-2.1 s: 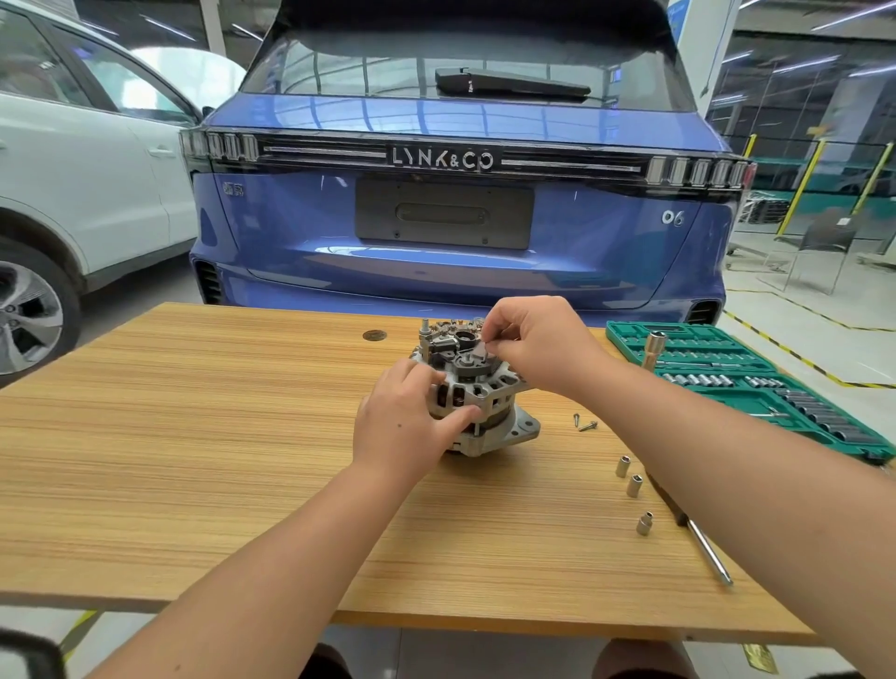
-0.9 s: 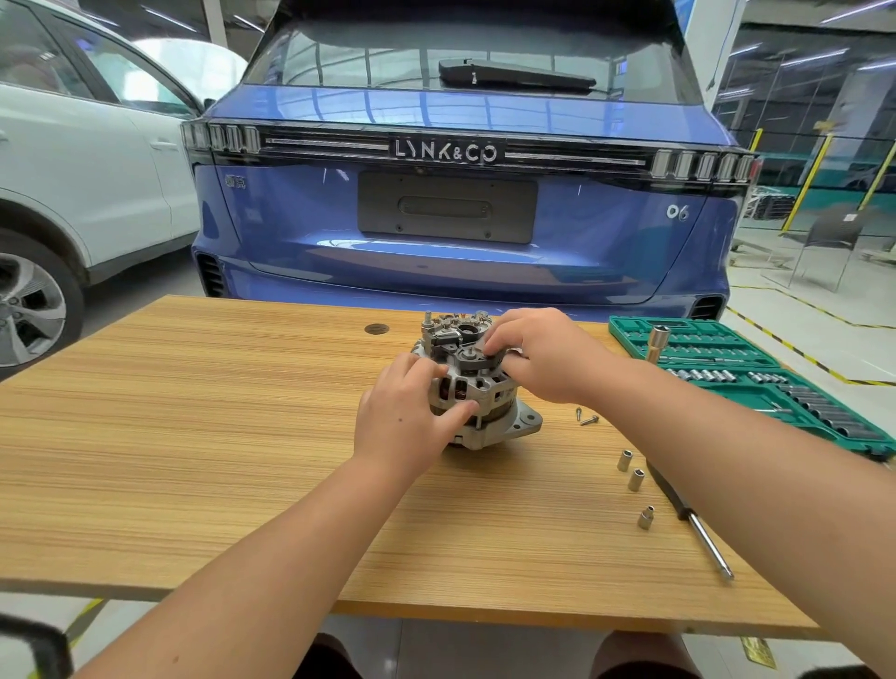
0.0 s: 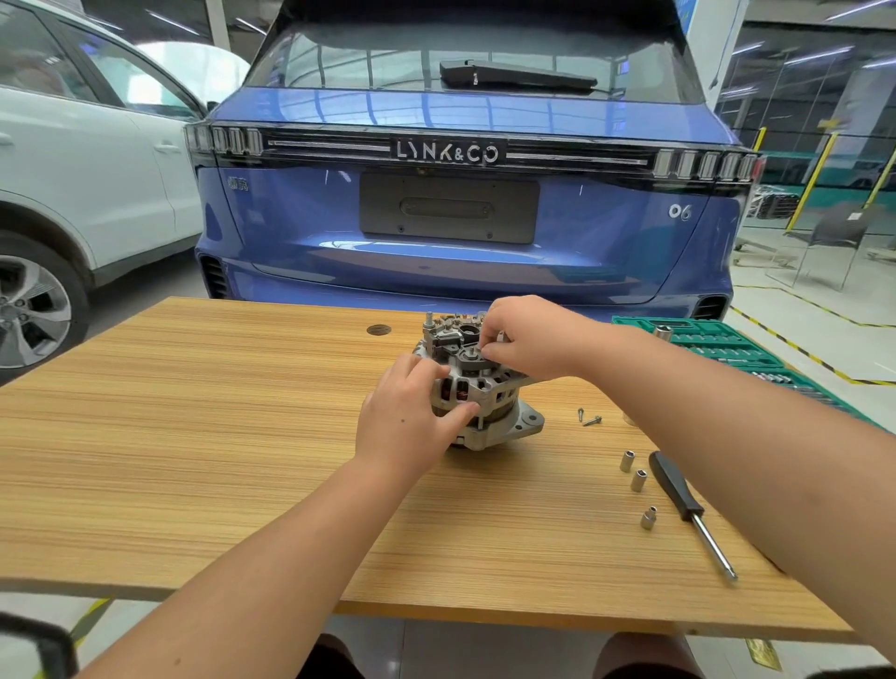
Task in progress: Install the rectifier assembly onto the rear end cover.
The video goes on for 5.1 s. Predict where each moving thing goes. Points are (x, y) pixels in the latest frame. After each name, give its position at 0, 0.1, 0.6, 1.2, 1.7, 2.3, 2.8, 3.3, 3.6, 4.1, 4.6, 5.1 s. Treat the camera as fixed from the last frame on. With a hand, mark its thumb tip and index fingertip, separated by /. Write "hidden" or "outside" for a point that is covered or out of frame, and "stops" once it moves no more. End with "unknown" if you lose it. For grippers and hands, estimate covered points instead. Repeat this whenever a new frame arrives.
small metal screw: (581, 414) (581, 414) (581, 414) (581, 414) (581, 414) (581, 414) (556, 383) (523, 344) (499, 314) (474, 336) hidden hidden
left hand: (474, 401)/(446, 373) (474, 403)/(446, 374) (464, 379)/(447, 377) (445, 369)/(424, 326) (454, 358)/(429, 324) (470, 373)/(421, 326) (476, 373)/(424, 333) (462, 359)/(425, 318) (449, 361)/(436, 333) (452, 368)/(439, 334) stops
right hand: (479, 345)/(478, 351) (479, 345)/(486, 356) (479, 341)/(495, 359) (480, 344)/(493, 356) (480, 345)/(490, 357) (584, 364)/(575, 373) (579, 405)/(575, 405) (571, 341)/(566, 342) (502, 307)/(494, 302) (478, 327)/(467, 329) (478, 330)/(464, 333) (474, 335)/(463, 336)

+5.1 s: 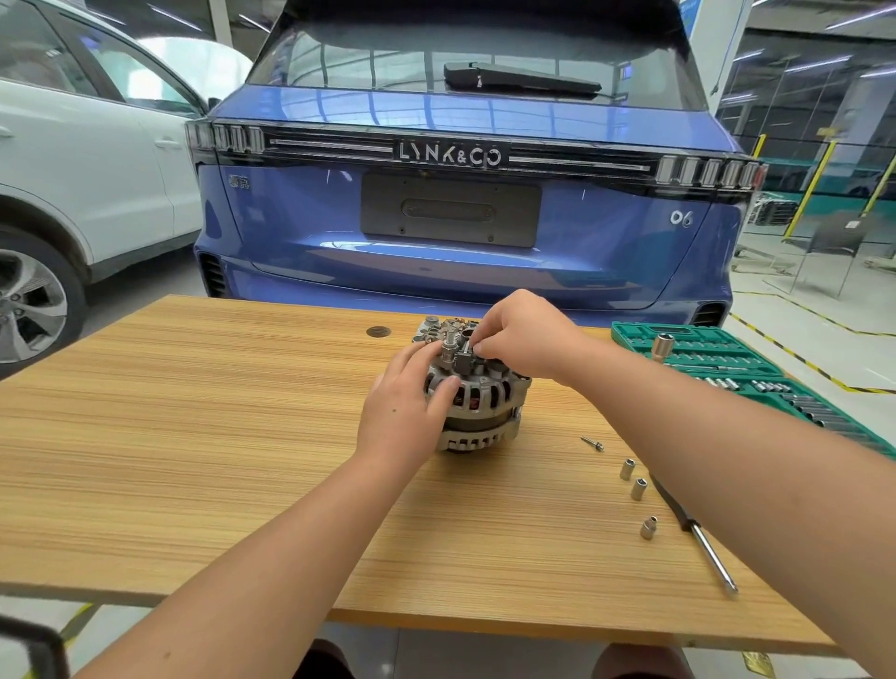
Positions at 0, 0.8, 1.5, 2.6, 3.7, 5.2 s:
small metal screw: (592, 444) (592, 444) (593, 444) (540, 349) (473, 350) hidden
left hand: (452, 374)/(438, 338) (452, 373)/(424, 333) (454, 376)/(411, 341) (473, 397)/(422, 375) (453, 370)/(422, 323) (453, 372)/(421, 324)
right hand: (477, 340)/(465, 341) (499, 347)/(474, 350) (593, 426)/(601, 430) (542, 347)/(541, 338) (477, 348)/(467, 341) (506, 340)/(470, 348)

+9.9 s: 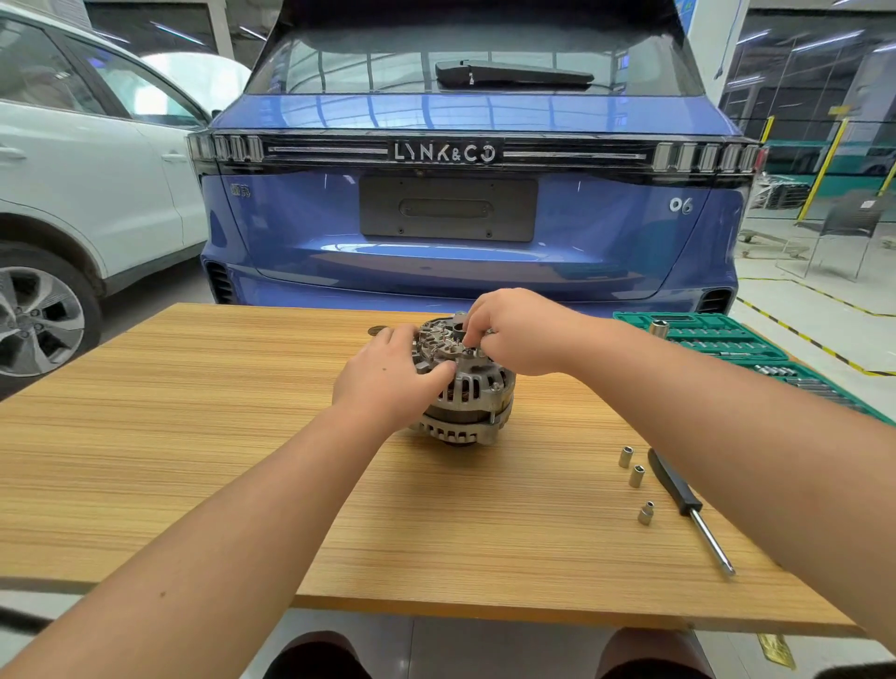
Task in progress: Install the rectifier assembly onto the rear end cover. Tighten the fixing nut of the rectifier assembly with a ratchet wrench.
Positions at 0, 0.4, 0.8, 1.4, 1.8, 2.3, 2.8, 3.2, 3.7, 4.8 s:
black-handled socket driver: (692, 510) (692, 510) (692, 510) (692, 510) (692, 510) (691, 509) (688, 477) (695, 409) (634, 391) (590, 403)
short steel socket: (645, 512) (645, 512) (645, 512) (645, 512) (645, 512) (645, 512) (645, 512) (613, 483) (574, 448) (547, 446)
left hand: (448, 355)/(415, 325) (448, 355)/(414, 326) (453, 355)/(415, 326) (444, 379)/(413, 361) (461, 387)/(449, 385) (449, 419)/(448, 394) (658, 510)/(639, 475) (641, 486)/(635, 491) (567, 439)/(576, 449) (542, 436)/(556, 445)
right hand: (490, 333)/(461, 345) (491, 334)/(460, 343) (504, 340)/(460, 341) (579, 361)/(550, 353) (628, 411)/(617, 407) (661, 463)/(661, 442) (667, 445)/(668, 426) (703, 376)/(714, 354) (646, 348)/(679, 324) (581, 359)/(612, 328)

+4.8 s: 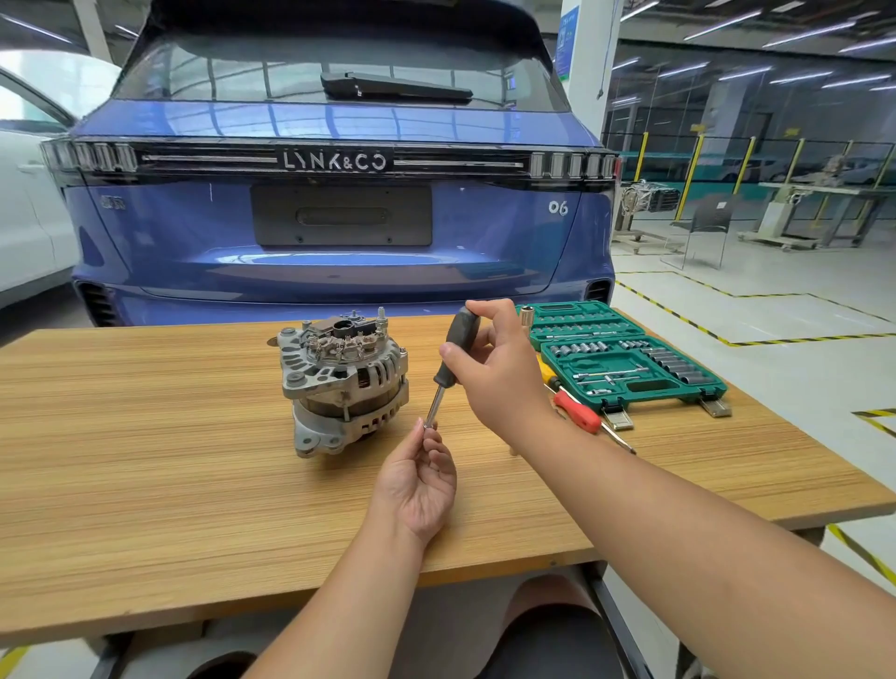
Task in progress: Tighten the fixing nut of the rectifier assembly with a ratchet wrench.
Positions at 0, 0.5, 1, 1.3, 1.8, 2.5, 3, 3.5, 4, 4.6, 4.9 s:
black-handled socket driver: (445, 378) (473, 408) (474, 430) (472, 429) (458, 427) (454, 428) (452, 428) (452, 422) (429, 408) (388, 347) (378, 335)
green-handled ratchet wrench: hidden hidden (588, 453) (584, 437) (548, 399) (556, 394) (548, 394) (542, 389) (505, 350) (454, 268) (446, 257)
left hand: (426, 419)/(437, 425) (463, 395)/(484, 416) (484, 420)/(484, 449) (482, 421)/(481, 452) (467, 418)/(471, 438) (465, 418)/(467, 446) (450, 408)/(456, 455) (454, 404)/(452, 454) (432, 390)/(447, 434) (390, 338)/(429, 354) (379, 323)/(420, 348)
right hand: (443, 342)/(465, 311) (465, 363)/(475, 337) (570, 439)/(580, 438) (560, 417)/(566, 392) (497, 380)/(482, 352) (502, 377)/(493, 355) (493, 388)/(478, 361) (501, 392)/(469, 362) (469, 335)/(426, 358) (401, 265)/(368, 288) (399, 258)/(365, 273)

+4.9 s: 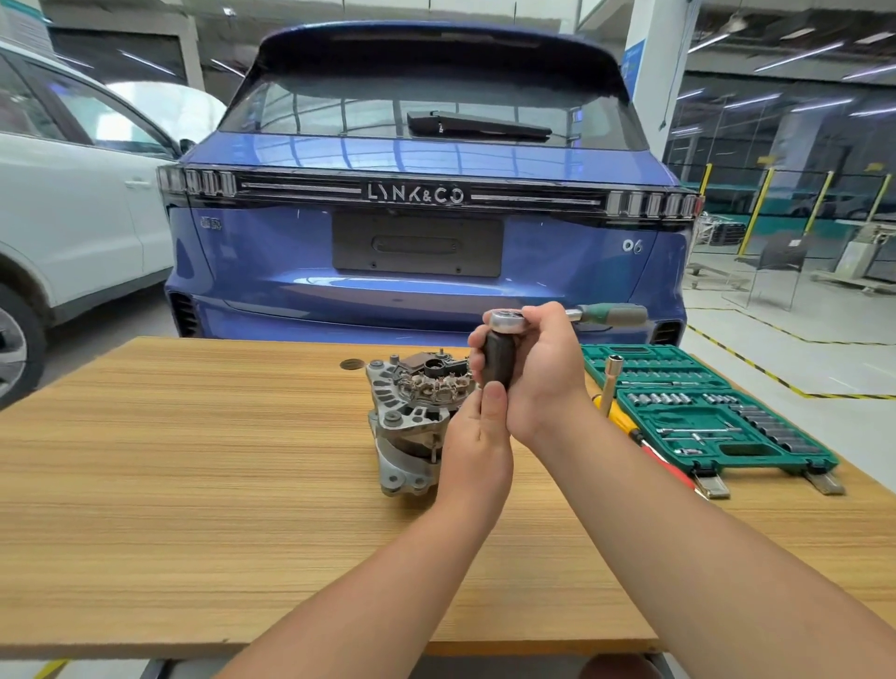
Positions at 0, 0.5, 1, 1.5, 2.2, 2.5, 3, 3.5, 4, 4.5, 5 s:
black-handled socket driver: (496, 391) (503, 345) (482, 299) (480, 301) (481, 305) (482, 304) (478, 305) (482, 305) (475, 308) stops
short steel socket: hidden (487, 430) (474, 357) (474, 358) (474, 361) stops
green-handled ratchet wrench: (570, 316) (607, 254) (565, 207) (556, 208) (560, 214) (561, 213) (546, 205) (526, 226) (418, 212) (537, 209) (412, 222)
left hand: (494, 376)/(521, 400) (457, 321)/(467, 351) (406, 322)/(435, 341) (451, 337)/(449, 337) (456, 343)/(479, 348) (462, 339)/(480, 345) (471, 334)/(480, 351) (483, 339)/(481, 353) (483, 344)/(482, 352) stops
right hand: (513, 311)/(479, 323) (524, 241)/(496, 246) (501, 203)/(477, 215) (493, 205)/(471, 220) (500, 208)/(476, 221) (501, 206)/(477, 219) (488, 205)/(462, 222) (487, 210)/(469, 194) (435, 202)/(456, 230) (480, 206)/(488, 195) (443, 203)/(438, 241)

